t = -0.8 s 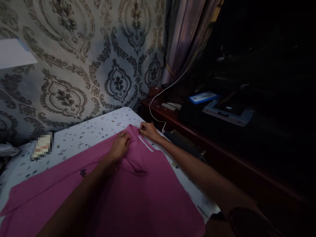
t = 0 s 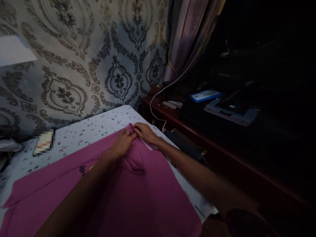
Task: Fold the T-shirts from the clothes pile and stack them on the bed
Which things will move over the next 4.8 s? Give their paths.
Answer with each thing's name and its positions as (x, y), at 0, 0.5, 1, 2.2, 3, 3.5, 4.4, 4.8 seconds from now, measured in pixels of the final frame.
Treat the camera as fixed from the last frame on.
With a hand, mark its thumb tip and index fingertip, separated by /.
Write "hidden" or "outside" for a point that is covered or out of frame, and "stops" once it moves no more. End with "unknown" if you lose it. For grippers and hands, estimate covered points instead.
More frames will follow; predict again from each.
pink T-shirt with smiley print: (110, 187) (112, 189) (109, 192) (104, 198) (100, 212) (103, 206) (104, 192) (106, 190)
left hand: (130, 139)/(136, 135) (136, 142)/(137, 144) (142, 161)/(141, 154) (116, 164)/(125, 158) (108, 180)/(113, 179) (107, 186)/(108, 179) (46, 177)/(48, 167) (37, 190)/(33, 177)
right hand: (136, 129)/(132, 129) (136, 128)/(134, 132) (136, 128)/(132, 129) (133, 134)/(133, 137) (139, 182)/(139, 188) (126, 133)/(124, 133) (126, 127)/(126, 122) (123, 137)/(127, 129)

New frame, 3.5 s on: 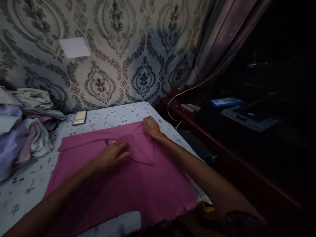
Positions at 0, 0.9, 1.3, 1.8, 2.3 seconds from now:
pink T-shirt with smiley print: (121, 168) (121, 162) (121, 162) (117, 162) (116, 163)
left hand: (129, 152)/(128, 150) (84, 139)/(84, 134) (77, 146)/(74, 138) (61, 136)/(63, 132) (98, 150)/(100, 137)
right hand: (145, 122)/(143, 122) (145, 118)/(145, 114) (141, 126)/(144, 120) (140, 130)/(141, 123) (144, 158)/(139, 149)

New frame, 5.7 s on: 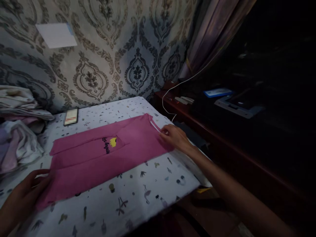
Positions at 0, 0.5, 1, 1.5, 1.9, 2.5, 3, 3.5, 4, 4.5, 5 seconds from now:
pink T-shirt with smiley print: (113, 151) (114, 149) (113, 150) (113, 148) (114, 148) (113, 150) (113, 148) (115, 148) stops
right hand: (160, 133)/(161, 134) (144, 123)/(146, 125) (144, 123)/(146, 125) (144, 123)/(145, 124) (141, 123)/(143, 123) (156, 120)/(153, 121) (148, 114)/(148, 115) (152, 114)/(150, 114) (170, 131)/(169, 136) (174, 146)/(170, 140) (174, 146)/(169, 139)

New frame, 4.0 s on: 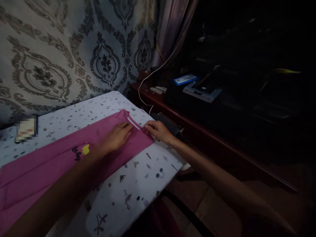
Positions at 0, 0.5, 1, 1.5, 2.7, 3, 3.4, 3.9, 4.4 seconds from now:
left hand: (131, 131)/(134, 128) (126, 125)/(128, 120) (111, 116)/(110, 116) (112, 118)/(111, 118) (107, 121)/(104, 123) (102, 124)/(102, 125) (100, 129)/(104, 126) (95, 130)/(95, 128) (111, 160)/(112, 146)
right hand: (145, 127)/(145, 132) (150, 141)/(146, 135) (150, 141)/(146, 134) (153, 138)/(147, 133) (138, 135)/(135, 135) (110, 130)/(108, 128) (113, 117)/(115, 118) (110, 122)/(108, 121) (138, 134)/(134, 128)

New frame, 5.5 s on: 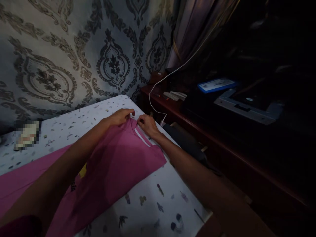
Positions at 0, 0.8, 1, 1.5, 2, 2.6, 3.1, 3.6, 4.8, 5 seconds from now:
pink T-shirt with smiley print: (86, 175) (92, 176) (86, 175) (80, 176) (85, 174) (70, 185) (68, 182) (64, 185) (73, 181) (70, 184)
left hand: (127, 117)/(132, 117) (127, 117)/(130, 114) (132, 124)/(134, 123) (127, 135)/(131, 132) (92, 179)/(98, 161) outside outside outside outside outside
right hand: (139, 122)/(137, 123) (142, 122)/(138, 120) (151, 134)/(150, 134) (158, 151)/(154, 149) (151, 145)/(150, 141) (33, 187)/(32, 187) (26, 201)/(25, 198) (25, 211)/(28, 198) (135, 138)/(136, 135) (136, 137)/(136, 136)

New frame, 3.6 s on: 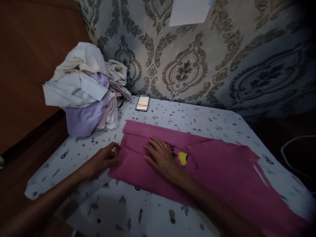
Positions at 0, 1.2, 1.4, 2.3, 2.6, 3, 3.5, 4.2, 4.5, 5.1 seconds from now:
left hand: (122, 157)/(121, 152) (127, 150)/(122, 145) (125, 151)/(119, 146) (118, 151)/(117, 147) (130, 160)/(131, 146) (130, 176)/(132, 153) (129, 133)/(130, 136) (126, 136)/(130, 138) (131, 133)/(129, 135) (188, 154)/(186, 159)
right hand: (145, 156)/(143, 147) (279, 186)/(268, 179) (280, 186)/(268, 181) (262, 187)/(258, 182) unknown

